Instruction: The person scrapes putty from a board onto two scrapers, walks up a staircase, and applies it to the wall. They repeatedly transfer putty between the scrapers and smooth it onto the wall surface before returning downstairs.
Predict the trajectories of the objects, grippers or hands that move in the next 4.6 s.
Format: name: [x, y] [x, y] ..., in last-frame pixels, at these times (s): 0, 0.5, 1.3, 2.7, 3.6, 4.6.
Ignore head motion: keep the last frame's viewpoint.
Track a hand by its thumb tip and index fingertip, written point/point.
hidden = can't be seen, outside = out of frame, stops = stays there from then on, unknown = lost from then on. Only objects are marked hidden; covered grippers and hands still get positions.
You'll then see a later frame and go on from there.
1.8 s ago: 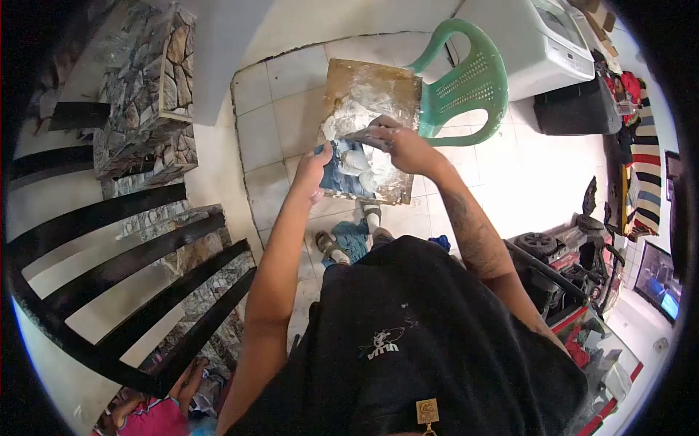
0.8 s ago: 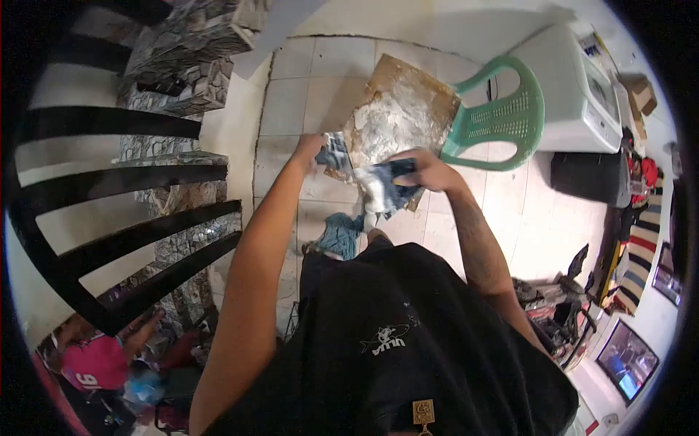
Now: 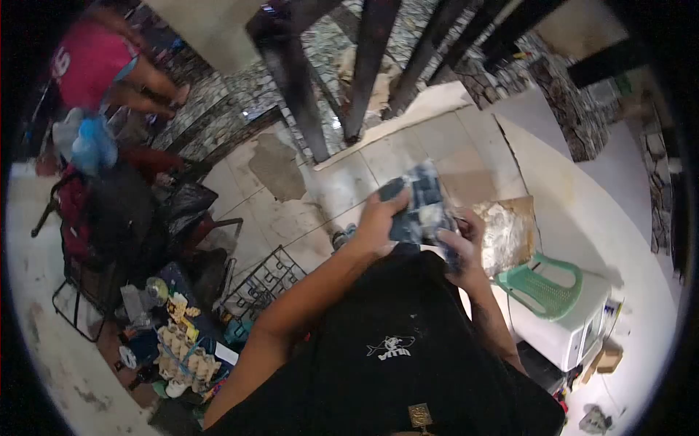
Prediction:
blue steel putty scraper: [413, 203] [188, 212] [207, 3] outside hidden hidden
blue steel putty scraper: [448, 231] [237, 152] [217, 35] hidden hidden hidden
left hand: [408, 188]/[416, 187] [169, 213]/[176, 205] [193, 4]/outside outside unknown
right hand: [427, 256]/[440, 231] [252, 170]/[237, 134] [219, 47]/[222, 26] [374, 10]/[383, 17] outside unknown

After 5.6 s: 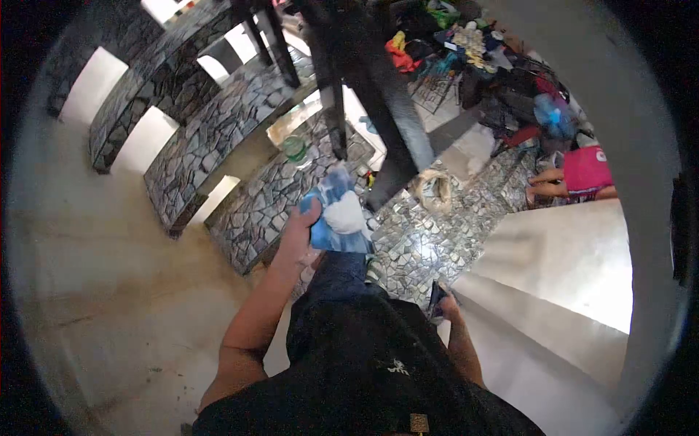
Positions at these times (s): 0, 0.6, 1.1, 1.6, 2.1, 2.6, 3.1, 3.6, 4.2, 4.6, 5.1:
blue steel putty scraper: [337, 216] [194, 127] [228, 74] [201, 83] [264, 60] [243, 64] [302, 60] [269, 87] [294, 18] outside [257, 33]
blue steel putty scraper: [437, 300] [493, 344] [562, 399] hidden hidden hidden hidden hidden hidden outside [201, 27]
left hand: [317, 192]/[329, 192] [198, 110]/[219, 113] [213, 55]/[237, 59] [192, 71]/[220, 71] [252, 19]/[292, 35] [226, 46]/[262, 43] [285, 31]/[322, 40] [255, 58]/[271, 75] outside outside [246, 10]/[256, 33]
right hand: [439, 300]/[435, 292] [419, 323]/[423, 323] [569, 398]/[572, 399] unknown

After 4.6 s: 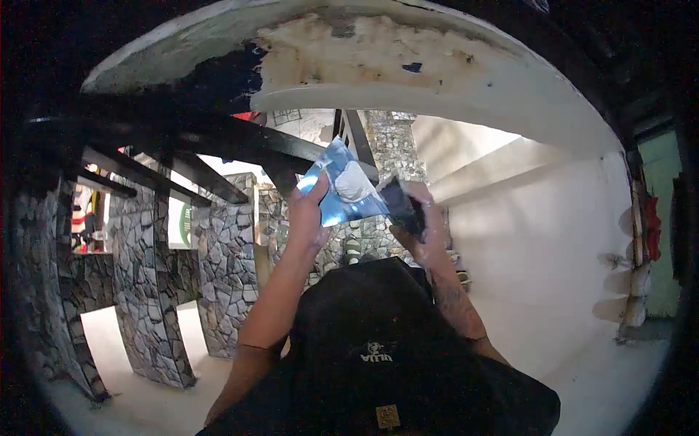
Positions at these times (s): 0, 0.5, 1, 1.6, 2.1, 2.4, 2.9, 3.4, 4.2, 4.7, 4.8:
blue steel putty scraper: [343, 187] [319, 199] [308, 216] [330, 215] [339, 215] [328, 209] [359, 220] [366, 222] [409, 218] [433, 215] [436, 223]
blue steel putty scraper: [401, 207] [355, 216] [377, 226] [407, 219] [357, 239] [395, 246] [404, 248] [410, 207] [400, 239] [486, 237] [475, 242]
left hand: [326, 173]/[333, 168] [298, 193]/[306, 199] [281, 205]/[291, 202] [311, 205]/[321, 199] [327, 198]/[329, 208] [303, 193]/[317, 198] [350, 216]/[356, 211] [358, 203]/[362, 208] [394, 220]/[391, 224] [430, 205]/[430, 204] [435, 212]/[435, 209]
right hand: [393, 225]/[401, 190] [373, 232]/[348, 206] [389, 238]/[361, 218] [415, 241]/[395, 212] [378, 254]/[348, 238] [409, 251]/[391, 230] [395, 265]/[401, 236] [424, 225]/[406, 196] [409, 256]/[398, 236] [483, 254]/[497, 231] [473, 251]/[483, 230]

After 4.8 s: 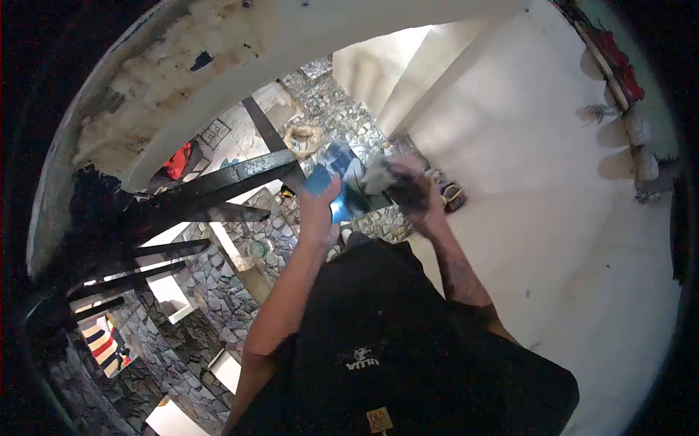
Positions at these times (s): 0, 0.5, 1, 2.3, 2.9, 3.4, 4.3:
blue steel putty scraper: [344, 185] [309, 171] [291, 160] [290, 188] [239, 257] [248, 251] [234, 253]
blue steel putty scraper: [395, 185] [389, 163] [342, 214] [334, 218] [411, 163] [393, 111] outside
left hand: [335, 177]/[336, 171] [289, 167]/[292, 164] [273, 155]/[279, 158] [271, 183]/[274, 182] [224, 264]/[231, 248] [229, 256]/[238, 238] [216, 262]/[222, 243]
right hand: [399, 197]/[399, 166] [401, 181]/[385, 152] [376, 215]/[343, 202] [355, 234]/[327, 225] [422, 170]/[414, 149] [402, 113]/[397, 103] outside

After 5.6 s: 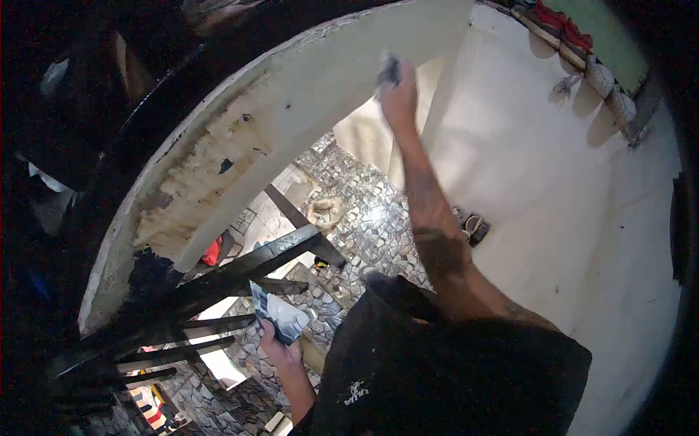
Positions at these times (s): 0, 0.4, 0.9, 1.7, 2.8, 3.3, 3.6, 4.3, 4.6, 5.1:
blue steel putty scraper: [278, 313] [286, 286] [286, 287] [280, 308] [279, 269] [296, 268] [284, 287] [264, 278] [264, 282] [282, 300]
blue steel putty scraper: [389, 72] [375, 46] [256, 121] [335, 49] [327, 248] [398, 36] [343, 55] [296, 249] [320, 266] [325, 256]
left hand: [264, 323]/[267, 307] [267, 289]/[275, 277] [268, 291]/[279, 281] [265, 316]/[270, 301] [259, 274]/[267, 262] [277, 274]/[285, 261] [269, 292]/[279, 281] [248, 285]/[249, 271] [245, 293]/[249, 280] [270, 309]/[272, 291]
right hand: [383, 83]/[385, 63] [368, 58]/[380, 39] [254, 141]/[262, 98] [332, 66]/[339, 35] [342, 251]/[309, 256] [393, 46]/[404, 29] [337, 76]/[346, 44] [311, 261]/[294, 233] [342, 269]/[309, 271] [450, 285]/[450, 282]

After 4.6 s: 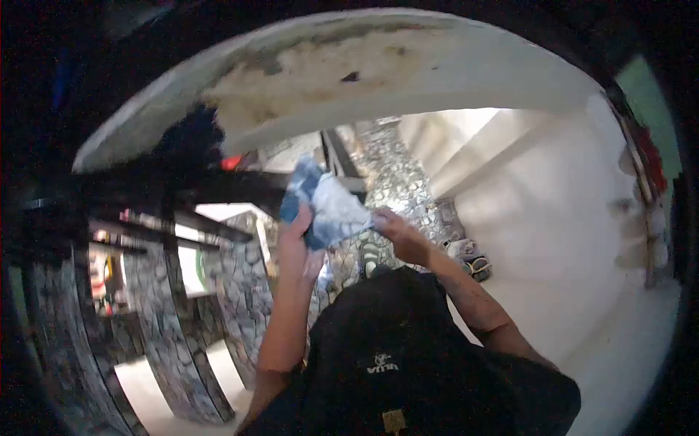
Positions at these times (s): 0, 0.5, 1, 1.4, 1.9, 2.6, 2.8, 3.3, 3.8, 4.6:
blue steel putty scraper: [323, 206] [325, 233] [366, 213] [376, 194] [366, 197] [312, 258] [265, 278] [198, 342] [239, 293] [321, 243]
blue steel putty scraper: [375, 221] [389, 214] [405, 206] [419, 200] [401, 226] [427, 203] [411, 211] [398, 218] [457, 184] [534, 111]
left hand: [299, 207]/[306, 196] [310, 236]/[318, 219] [353, 208]/[355, 199] [363, 193]/[363, 192] [348, 193]/[349, 202] [292, 259]/[301, 248] [244, 282]/[250, 267] [185, 362]/[180, 342] [227, 283]/[231, 270] [312, 230]/[324, 227]
right hand: [390, 235]/[365, 220] [443, 304]/[443, 302] [436, 252]/[437, 234] [439, 234]/[421, 201] [423, 249]/[387, 235] [436, 222]/[435, 178] [423, 219]/[413, 191] [413, 228]/[403, 220] [463, 198]/[460, 192] [526, 119]/[541, 106]

